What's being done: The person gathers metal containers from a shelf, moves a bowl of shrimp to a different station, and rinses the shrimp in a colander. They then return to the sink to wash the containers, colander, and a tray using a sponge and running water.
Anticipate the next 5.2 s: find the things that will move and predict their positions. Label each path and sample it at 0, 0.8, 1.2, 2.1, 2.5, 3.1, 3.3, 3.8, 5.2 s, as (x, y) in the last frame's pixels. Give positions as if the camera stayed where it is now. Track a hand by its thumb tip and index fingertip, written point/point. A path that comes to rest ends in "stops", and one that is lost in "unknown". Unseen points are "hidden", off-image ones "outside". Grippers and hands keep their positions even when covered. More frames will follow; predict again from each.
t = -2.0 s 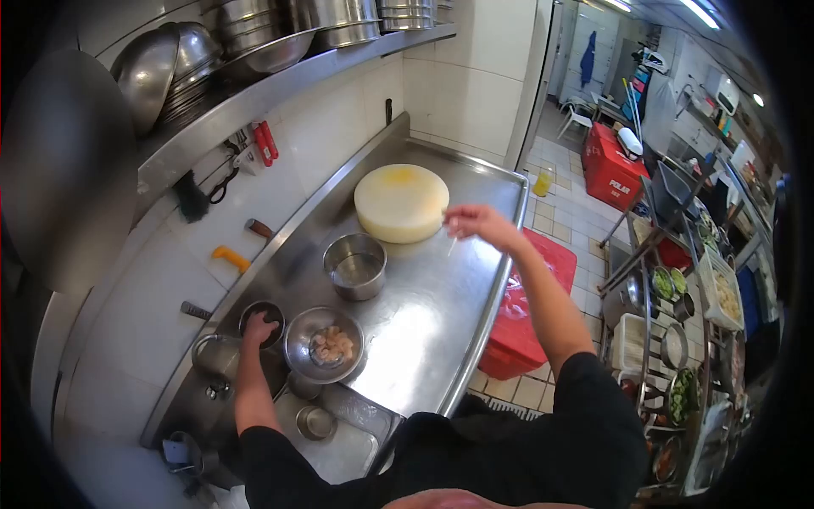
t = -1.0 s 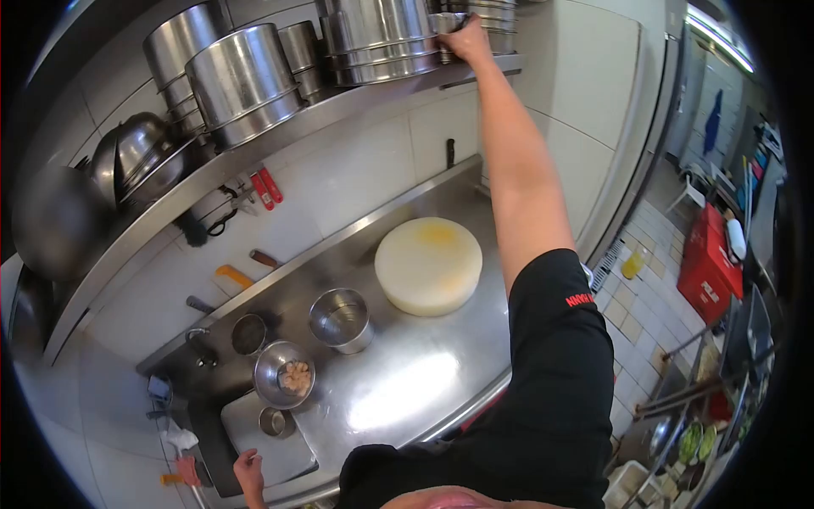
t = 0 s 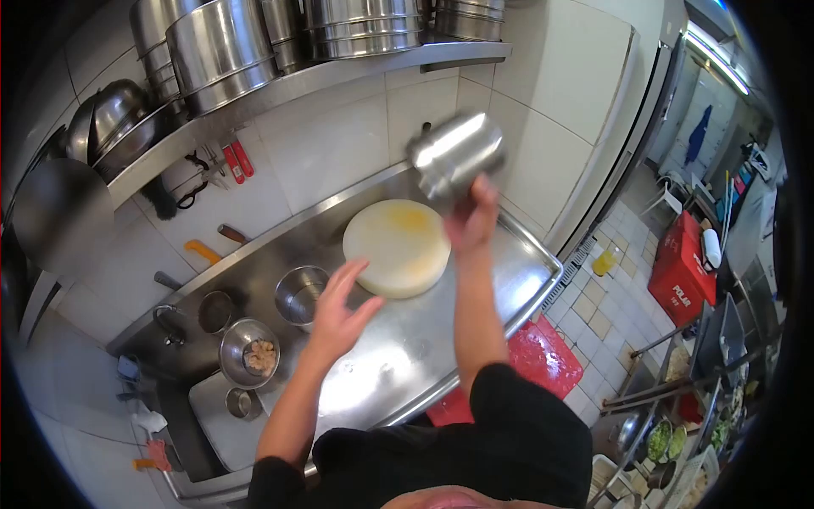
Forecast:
tall steel canister: (455, 157) (367, 269) (312, 345) (276, 381) (275, 386) (284, 384) (292, 376) (297, 376) (284, 386)
stack of large steel pots: (362, 25) (362, 25) (403, 9) (465, 7) (453, 4) (498, 191) (448, 249) (401, 246) (402, 243)
left hand: (380, 298)/(366, 263) (370, 297)/(371, 281) (316, 369)/(314, 349) (283, 399)/(278, 386) (281, 400)/(275, 390) (283, 401)/(278, 399) (290, 391)/(286, 386) (295, 388)/(288, 390) (287, 399)/(285, 397)
right hand: (482, 184)/(468, 167) (429, 92)/(404, 94) (458, 19)/(456, 22) (504, 33)/(500, 30) (491, 30)/(491, 27) (527, 221)/(514, 213) (484, 262)/(471, 256) (436, 253)/(436, 258) (247, 66)/(200, 42)

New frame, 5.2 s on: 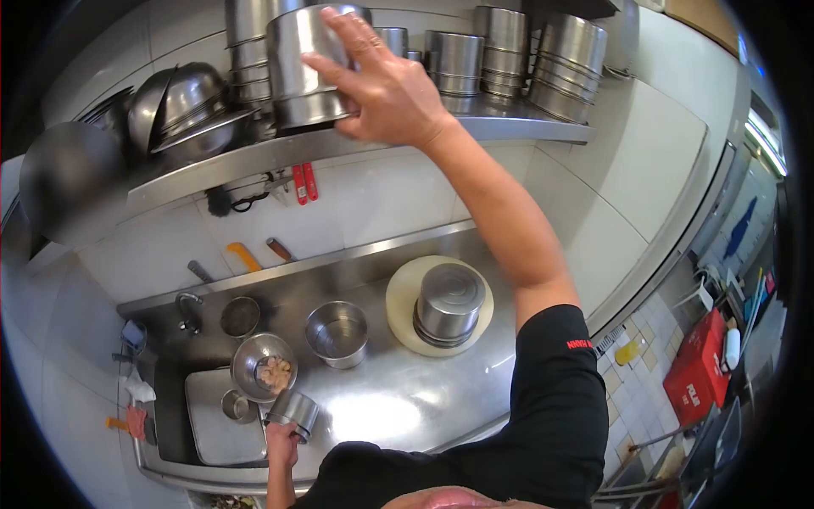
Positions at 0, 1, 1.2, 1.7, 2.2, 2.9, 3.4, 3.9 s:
tall steel canister: (294, 412) (288, 415) (287, 417) (279, 415) (275, 418) (279, 344) (357, 372) (447, 274)
steel canister: hidden hidden hidden hidden hidden hidden (333, 378) (287, 365)
wide steel pot: (318, 64) (474, 3) (450, 13) (441, 27) (450, 26) (428, 51) hidden hidden
left hand: (293, 425)/(292, 423) (289, 426)/(284, 428) (288, 425)/(283, 424) (280, 427)/(273, 424) (275, 430)/(270, 418) (278, 375)/(273, 345) (343, 401)/(352, 383) (275, 381)/(274, 366)
right hand: (352, 100)/(308, 58) (508, 8)/outside (462, 23)/(437, 1) (460, 38)/(444, 23) (477, 53)/(472, 34) (433, 133)/(449, 87) (362, 374)/(362, 344) (441, 307)/(479, 237)

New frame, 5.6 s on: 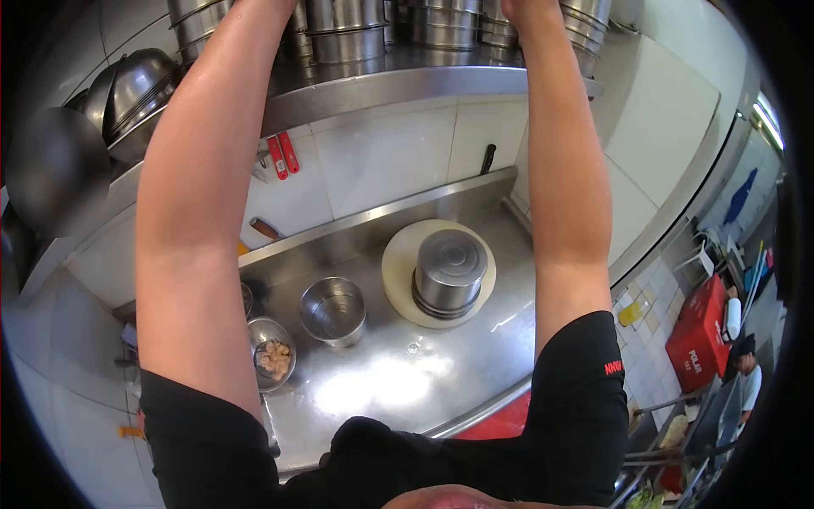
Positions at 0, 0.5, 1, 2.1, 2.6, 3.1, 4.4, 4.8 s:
stack of large steel pots: (448, 272) (448, 272) (448, 272) (455, 292) (584, 178) (548, 35) hidden hidden

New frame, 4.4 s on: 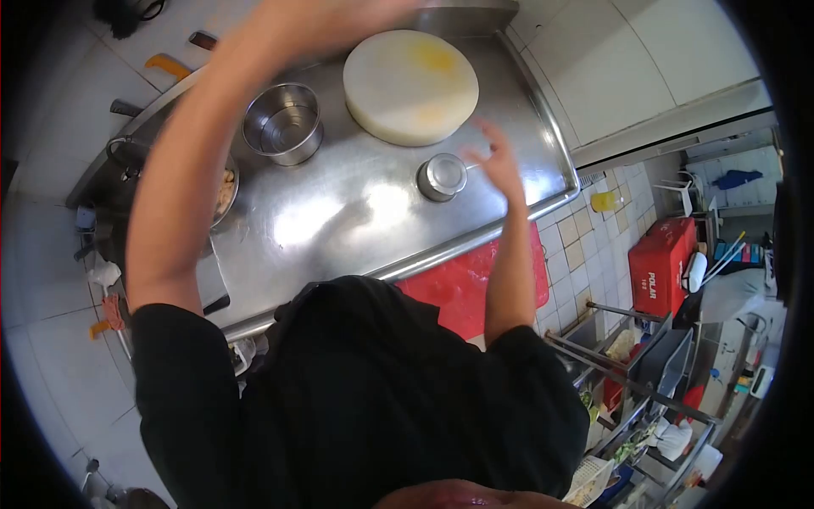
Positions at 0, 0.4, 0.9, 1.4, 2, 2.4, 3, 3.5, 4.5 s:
small steel cup: (441, 177) (433, 169) (244, 242) (256, 246) stops
steel colander bowl: (225, 191) (225, 191) (225, 191) (225, 191) (225, 191) (225, 191) (225, 191) (225, 191) (160, 241)
handful of pink shrimp pieces: (225, 192) (225, 192) (225, 192) (225, 192) (225, 192) (225, 192) (225, 192) (225, 192) (185, 223)
left hand: (403, 52)/(403, 18) (317, 257)/(316, 235) (260, 270)/(252, 267) (197, 264)/(194, 249) (170, 155)/(166, 146) (169, 153)/(170, 150) (172, 151)/(174, 149) (172, 150)/(172, 143) (156, 271)/(150, 260)
right hand: (446, 174)/(468, 136) (432, 168)/(446, 154) (269, 218)/(275, 215) (176, 153)/(176, 127) (179, 154)/(181, 134) (184, 150)/(181, 137) (178, 151)/(175, 138) (172, 130)/(174, 124) (158, 262)/(149, 252)

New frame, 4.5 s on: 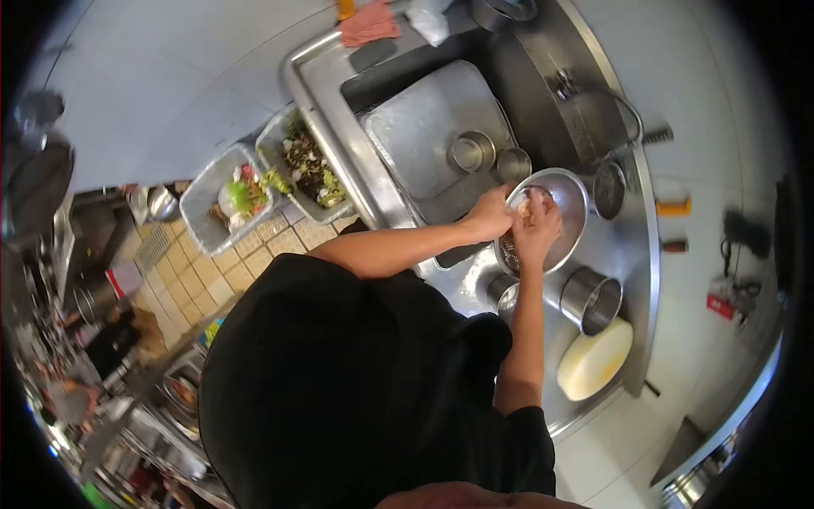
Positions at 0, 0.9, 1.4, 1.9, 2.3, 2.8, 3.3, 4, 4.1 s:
steel colander bowl: (543, 221) (359, 210) (256, 183) (233, 238) (243, 214) (351, 128) (424, 141) (496, 154) (496, 154)
handful of pink shrimp pieces: (532, 207) (396, 218) (367, 61) hidden hidden hidden hidden hidden hidden
left hand: (509, 209)/(516, 189) (329, 223)/(335, 199) (240, 210)/(240, 192) (218, 273)/(213, 256) (223, 257)/(217, 236) (292, 163)/(303, 117) (404, 130)/(403, 127) (594, 147)/(593, 137) (601, 174)/(594, 165)
right hand: (518, 210)/(531, 199) (371, 275)/(372, 257) (279, 65)/(283, 62) (315, 191)/(325, 171) (286, 236)/(292, 222) (459, 303)/(466, 290) (553, 324)/(555, 321) (585, 198)/(594, 201) (586, 192)/(590, 196)

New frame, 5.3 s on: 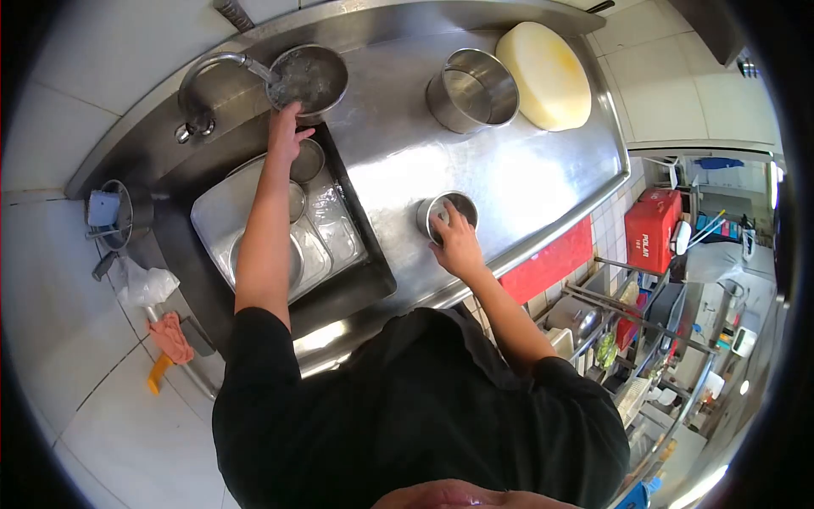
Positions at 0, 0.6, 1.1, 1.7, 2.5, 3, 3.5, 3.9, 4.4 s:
small steel cup: (446, 216) (453, 208) (457, 207) (467, 201) stops
steel pot of soaking shrimp: (307, 81) (321, 99) (319, 99) (330, 104) (349, 120) (352, 120) (354, 120) (363, 145) (352, 180)
left hand: (296, 103)/(299, 102) (307, 120)/(308, 120) (308, 120)/(309, 121) (317, 125)/(318, 124) (340, 145)/(349, 143) (341, 145)/(341, 138) (356, 139)/(331, 105) (387, 151)/(352, 119) (376, 176)/(336, 156)
right hand: (436, 244)/(434, 217) (440, 235)/(437, 218) (423, 233)/(447, 227) (439, 175)/(455, 180) (339, 146)/(329, 113) (343, 152)/(331, 136) (380, 137)/(386, 134) (388, 160)/(392, 155) (384, 189)/(398, 195)

